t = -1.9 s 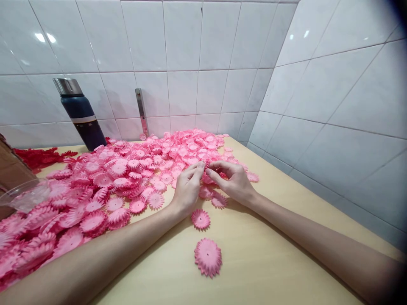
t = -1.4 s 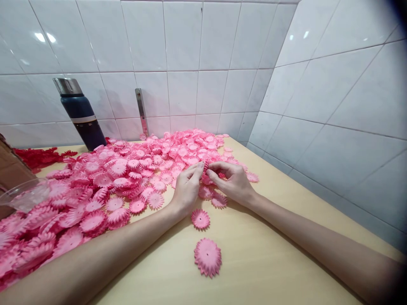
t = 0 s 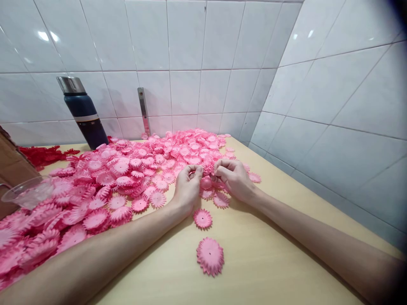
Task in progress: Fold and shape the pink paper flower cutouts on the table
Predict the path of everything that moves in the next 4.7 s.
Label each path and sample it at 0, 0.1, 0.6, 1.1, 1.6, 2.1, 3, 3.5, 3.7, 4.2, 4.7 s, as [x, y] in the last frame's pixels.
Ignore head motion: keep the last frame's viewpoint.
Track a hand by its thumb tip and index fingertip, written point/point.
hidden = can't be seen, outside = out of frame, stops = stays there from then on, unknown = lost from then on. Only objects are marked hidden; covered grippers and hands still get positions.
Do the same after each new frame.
left hand: [204, 167]/[204, 172] [203, 167]/[203, 172] [213, 169]/[211, 170] [202, 165]/[202, 171] [207, 168]/[207, 172] [206, 166]/[206, 169] [198, 164]/[197, 169] [212, 169]/[210, 172] [212, 169]/[210, 171] [206, 167]/[205, 168] [220, 175]/[214, 165]

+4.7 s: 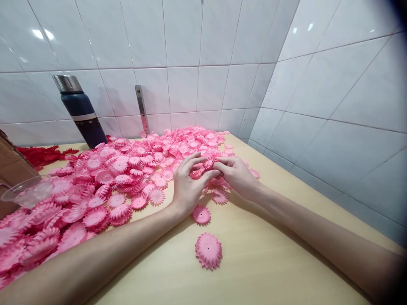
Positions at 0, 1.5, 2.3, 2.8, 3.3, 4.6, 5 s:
pink paper flower cutout: [211, 164] [209, 169] [198, 173] [210, 167] [206, 168] stops
left hand: [218, 171]/[211, 161] [207, 167]/[210, 172] unknown
right hand: [210, 166]/[213, 171] [208, 170]/[210, 176] [205, 173]/[211, 182] [212, 168]/[216, 177] [206, 172]/[215, 181] [207, 169]/[215, 179] [206, 169]/[217, 179]

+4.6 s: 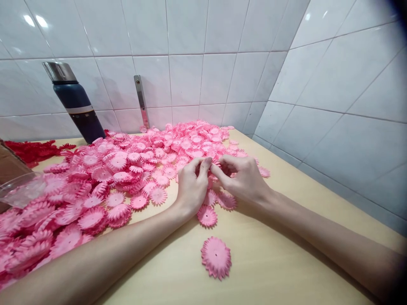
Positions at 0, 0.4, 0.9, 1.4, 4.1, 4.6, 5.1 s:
pink paper flower cutout: [213, 162] [211, 164] [207, 167] [202, 171] hidden hidden hidden
small pink paper flower cutout: [207, 216] [207, 216] [207, 216] [207, 216] hidden [188, 169] [196, 172]
left hand: [213, 158]/[215, 170] [213, 157]/[213, 170] [208, 156]/[202, 176] [204, 153]/[201, 174] [123, 121]/[117, 122] [108, 139]/[95, 135] [123, 140]/[113, 133]
right hand: [213, 166]/[222, 177] [212, 166]/[224, 177] [209, 170]/[218, 178] [207, 172]/[213, 182] [207, 214]/[209, 228] [186, 171]/[184, 170] [195, 180]/[191, 163]

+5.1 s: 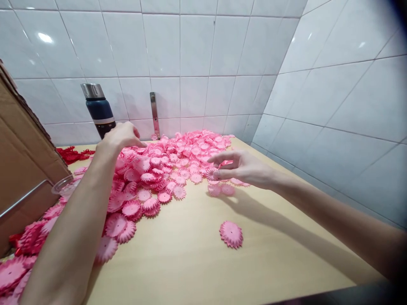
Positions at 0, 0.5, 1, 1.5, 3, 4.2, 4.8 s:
small pink paper flower cutout: [212, 172] [208, 159] [149, 126] hidden hidden hidden hidden
large pink paper flower cutout: [231, 234] [231, 234] [224, 215] [189, 149] [222, 169] [210, 188] [208, 183]
left hand: [149, 146]/[139, 141] [206, 158]/[208, 152] [149, 129]/[153, 128] [183, 144]/[184, 139] [227, 173]/[216, 171] [215, 186]/[209, 189] [217, 189]/[216, 184]
right hand: [215, 177]/[208, 164] [217, 167]/[219, 158] [228, 230]/[225, 217] [189, 157]/[190, 158] [226, 169]/[222, 173] [219, 186]/[213, 185] [218, 190]/[211, 184]

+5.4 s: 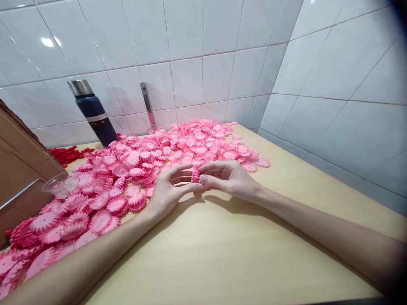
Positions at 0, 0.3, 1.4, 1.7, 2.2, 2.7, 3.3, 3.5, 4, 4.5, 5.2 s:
large pink paper flower cutout: [196, 175] [198, 177] [197, 178] [199, 182] [199, 182] [199, 183] [200, 184] [198, 180] [192, 176] [199, 183] [187, 169]
left hand: [204, 187]/[199, 168] [200, 180]/[201, 168] [205, 190]/[201, 173] [205, 194]/[202, 172] [205, 194]/[203, 173] [205, 194]/[203, 173] [206, 196]/[204, 174] [204, 193]/[199, 173] [200, 186]/[194, 166] [206, 194]/[204, 173] [193, 177]/[185, 164]
right hand: [201, 183]/[195, 175] [202, 177]/[200, 173] [205, 178]/[204, 176] [204, 182]/[205, 178] [205, 182]/[205, 179] [205, 181]/[205, 178] [206, 182]/[210, 177] [206, 182]/[211, 178] [210, 172]/[211, 170] [206, 181]/[207, 177] [206, 178]/[208, 174]

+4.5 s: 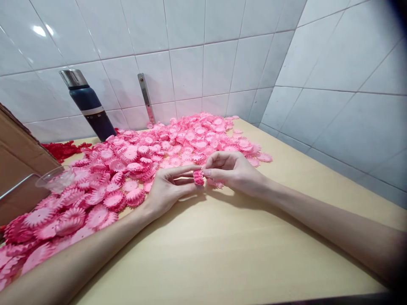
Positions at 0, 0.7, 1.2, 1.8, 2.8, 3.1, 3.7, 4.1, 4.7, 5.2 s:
large pink paper flower cutout: [198, 178] [186, 164] [198, 172] [184, 167] [188, 181] [189, 179] [196, 172] [197, 174] [194, 176] [183, 166]
left hand: [205, 189]/[203, 167] [192, 172]/[184, 158] [206, 193]/[199, 160] [195, 174]/[188, 164] [206, 191]/[205, 169] [204, 190]/[191, 158] [200, 185]/[199, 163] [201, 186]/[202, 166] [202, 186]/[201, 176] [192, 172]/[182, 167]
right hand: [206, 175]/[206, 172] [205, 173]/[208, 168] [204, 173]/[205, 168] [202, 174]/[200, 173] [200, 188]/[199, 179] [200, 186]/[196, 187] [204, 176]/[201, 181] [204, 177]/[206, 180] [205, 173]/[207, 177] [209, 176]/[215, 179]

